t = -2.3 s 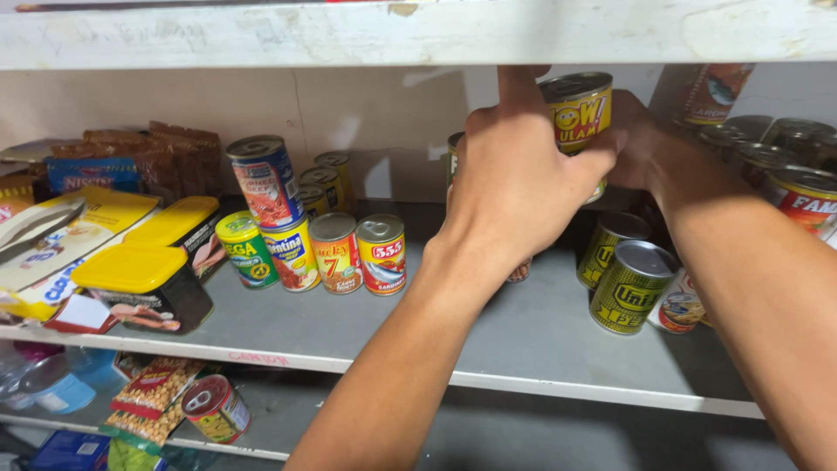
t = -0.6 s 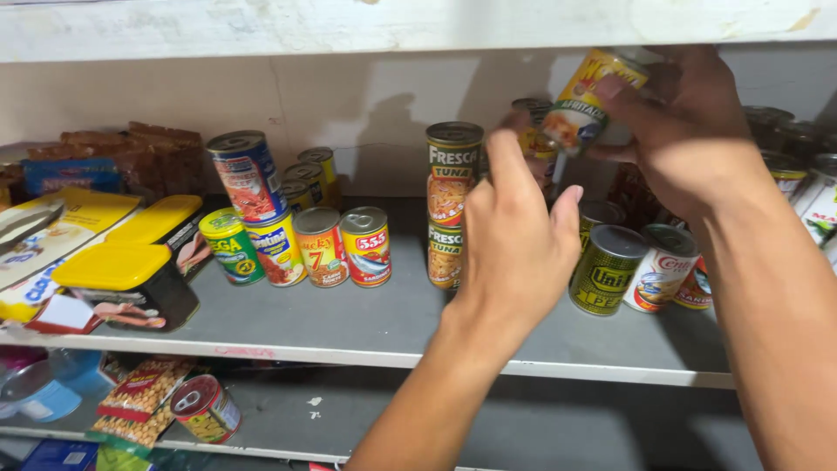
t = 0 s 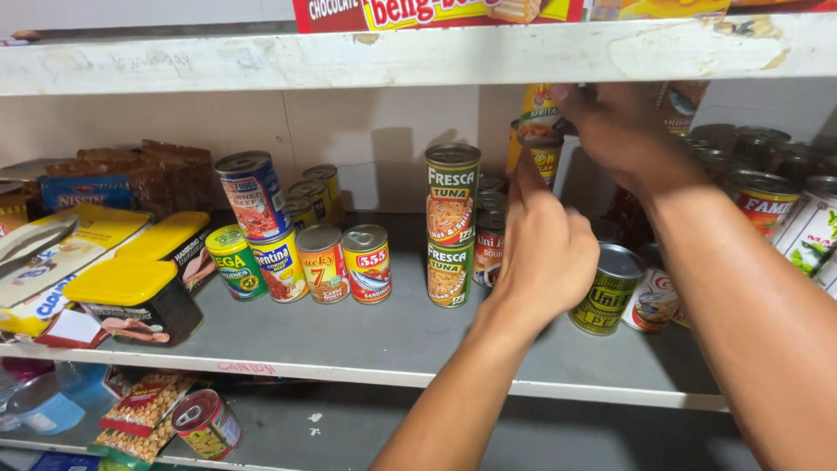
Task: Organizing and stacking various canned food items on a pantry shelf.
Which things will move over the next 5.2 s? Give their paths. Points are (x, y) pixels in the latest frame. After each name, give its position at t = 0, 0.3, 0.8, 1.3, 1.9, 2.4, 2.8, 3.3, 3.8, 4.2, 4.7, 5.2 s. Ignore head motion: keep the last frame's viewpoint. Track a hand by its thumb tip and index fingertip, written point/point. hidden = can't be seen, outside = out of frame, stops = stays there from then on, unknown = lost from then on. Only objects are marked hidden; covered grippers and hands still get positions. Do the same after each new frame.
olive-green Uni-Pak can: (603, 232) (603, 232) (603, 232) (572, 230) (560, 212) (560, 204) (560, 206) (569, 184) stops
olive-green Uni-Pak can: (607, 290) (607, 290) (607, 290) (600, 272) (598, 277) (599, 275) (600, 271) (590, 267) (570, 227) (566, 222) (572, 215) (572, 215)
left hand: (568, 212)/(526, 137) (564, 199)/(518, 128) (609, 295)/(572, 252) (620, 304)/(575, 271) (619, 302)/(579, 272) (616, 302)/(578, 271) (617, 303)/(579, 269) (598, 314)/(568, 278) (600, 313)/(568, 274) (601, 312)/(569, 276) (599, 314)/(579, 279) (622, 324)/(598, 267)
right hand: (555, 86)/(556, 57) (549, 106)/(550, 68) (562, 209)/(573, 190) (562, 233)/(598, 216) (565, 216)/(564, 178) (562, 216)/(561, 172) (566, 213)/(567, 191) (604, 281)/(587, 229) (581, 233)/(587, 157) (575, 228)/(583, 162) (646, 275)/(654, 256) (658, 325)/(668, 322)

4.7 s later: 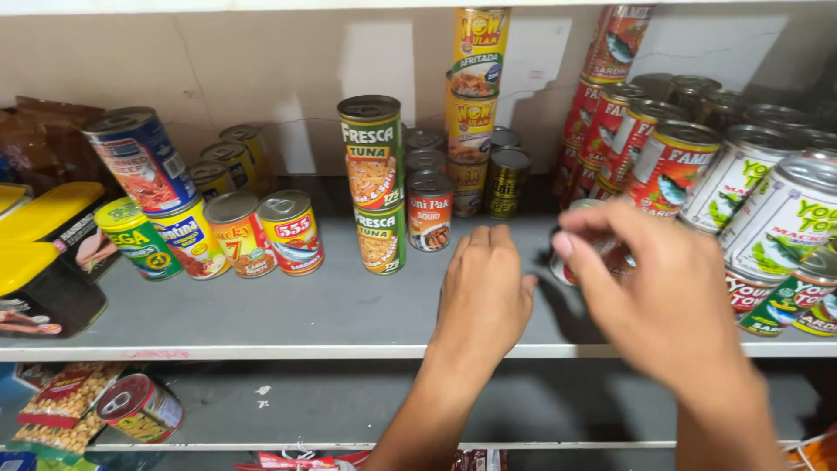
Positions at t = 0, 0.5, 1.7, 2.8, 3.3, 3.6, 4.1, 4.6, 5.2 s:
white Century Tuna can: (573, 249) (573, 249) (573, 249) (565, 214) (558, 195) hidden hidden hidden hidden
left hand: (528, 282)/(508, 246) (551, 291)/(528, 233) (554, 267)/(530, 219) (552, 231)/(542, 183) (543, 211)/(545, 197) (551, 203)/(546, 191) (564, 170)/(558, 178) (558, 141)/(551, 145) (557, 131)/(549, 133)
right hand: (568, 244)/(577, 223) (583, 292)/(593, 289) (575, 281)/(592, 260) (555, 281)/(569, 242) (529, 279)/(546, 241) (521, 279)/(542, 226) (510, 259)/(546, 238) (506, 240)/(510, 240) (506, 234)/(495, 228)

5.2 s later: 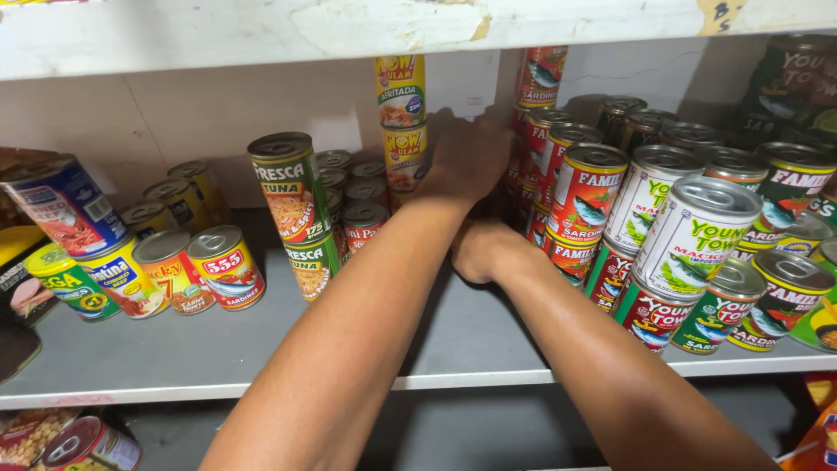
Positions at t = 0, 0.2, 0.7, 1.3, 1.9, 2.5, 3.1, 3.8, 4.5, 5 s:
white Young's Town mackerel can: (696, 237) (696, 237) (696, 237) (696, 237) (696, 237) (696, 237) (696, 237) (696, 237) (688, 225) (778, 212)
left hand: (502, 146)/(496, 149) (496, 150)/(494, 149) (487, 160)/(492, 146) (485, 162)/(491, 151) (503, 205)/(505, 194) (511, 146)/(541, 132) (513, 158)/(514, 156) (512, 164)/(538, 162) (682, 176)/(757, 66) (671, 202)/(699, 140)
right hand: (458, 251)/(450, 245) (455, 248)/(451, 240) (452, 245)/(455, 240) (454, 250)/(456, 249) (468, 317)/(482, 319) (550, 291)/(589, 260) (542, 301)/(572, 256) (549, 314)/(567, 270) (662, 251)/(755, 205) (758, 210)/(794, 172)

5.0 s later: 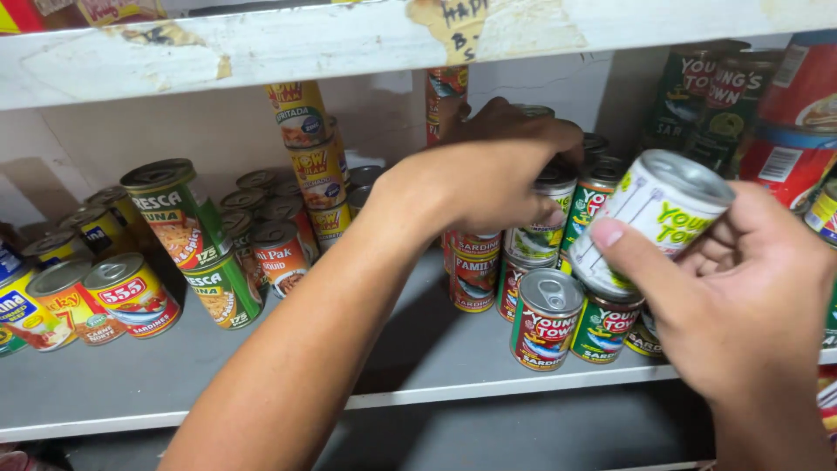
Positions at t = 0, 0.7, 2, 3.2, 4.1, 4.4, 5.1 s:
white Century Tuna can: (381, 205) (381, 205) (381, 205) (381, 205) (420, 205) (411, 201) (415, 197)
white Young's Town mackerel can: (650, 225) (723, 207) (327, 316) (325, 308) (331, 301) (330, 301) (342, 296)
white Young's Town mackerel can: (543, 220) (451, 220) (271, 330) (277, 311) (267, 306) (266, 307) (275, 301)
left hand: (548, 219)/(573, 155) (475, 239)/(476, 144) (264, 347)/(237, 280) (322, 321)/(294, 274) (299, 336)/(276, 297) (299, 338)/(275, 297) (307, 336)/(284, 295)
right hand: (605, 230)/(640, 190) (693, 212)/(727, 169) (283, 343)/(327, 302) (398, 215)/(391, 184) (407, 174)/(407, 152) (400, 181)/(397, 162) (379, 163)/(382, 160)

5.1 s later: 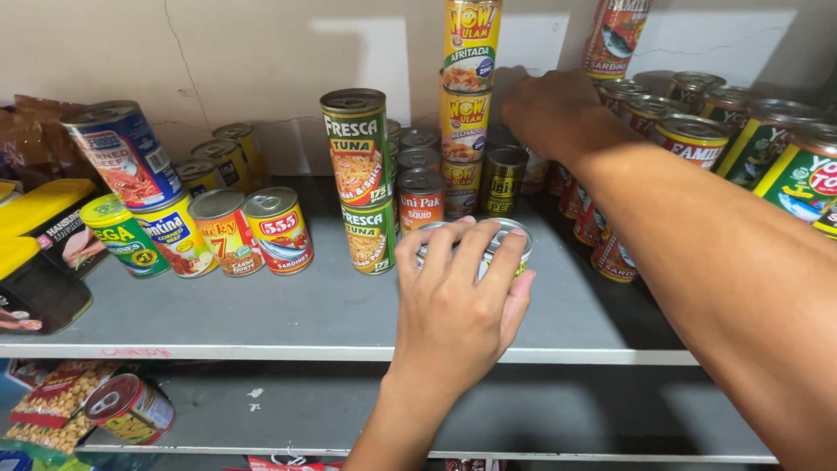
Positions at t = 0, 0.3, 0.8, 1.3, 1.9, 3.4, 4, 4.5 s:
white Young's Town mackerel can: (435, 251) (433, 259) (442, 273) stops
red and green Young's Town sardines can: (726, 306) (726, 306) (726, 306) (764, 280) (756, 275) (752, 267) (753, 260) (745, 251)
red and green Young's Town sardines can: (680, 254) (680, 254) (680, 254) (680, 254) (690, 226) (685, 219) (682, 215) (678, 205)
left hand: (524, 281)/(516, 236) (533, 293)/(518, 236) (663, 339)/(650, 285) (776, 323)/(714, 245) (730, 319)/(703, 240) (739, 317)/(697, 233) (741, 303)/(703, 229) (738, 299)/(703, 223)
right hand: (531, 124)/(528, 123) (540, 111)/(536, 111) (801, 161)/(801, 139) (796, 303)/(802, 241) (790, 297)/(790, 229) (809, 282)/(787, 227) (816, 283)/(788, 227) (806, 271)/(774, 221)

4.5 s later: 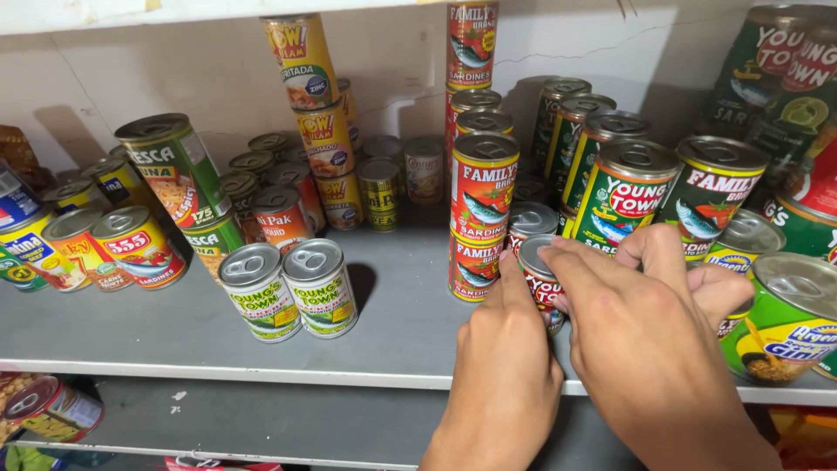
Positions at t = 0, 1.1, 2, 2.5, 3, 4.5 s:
red and green Young's Town sardines can: (543, 284) (532, 275) (534, 280) (536, 288) (536, 288) (520, 282)
left hand: (526, 336)/(500, 252) (527, 318)/(515, 299) (438, 214)/(429, 184) (406, 118)/(497, 136) (414, 135)/(490, 145) (415, 141)/(485, 148)
right hand: (582, 311)/(554, 254) (571, 305)/(551, 250) (561, 295)/(557, 268) (575, 286)/(559, 276) (576, 280)/(557, 273) (556, 257)/(546, 256)

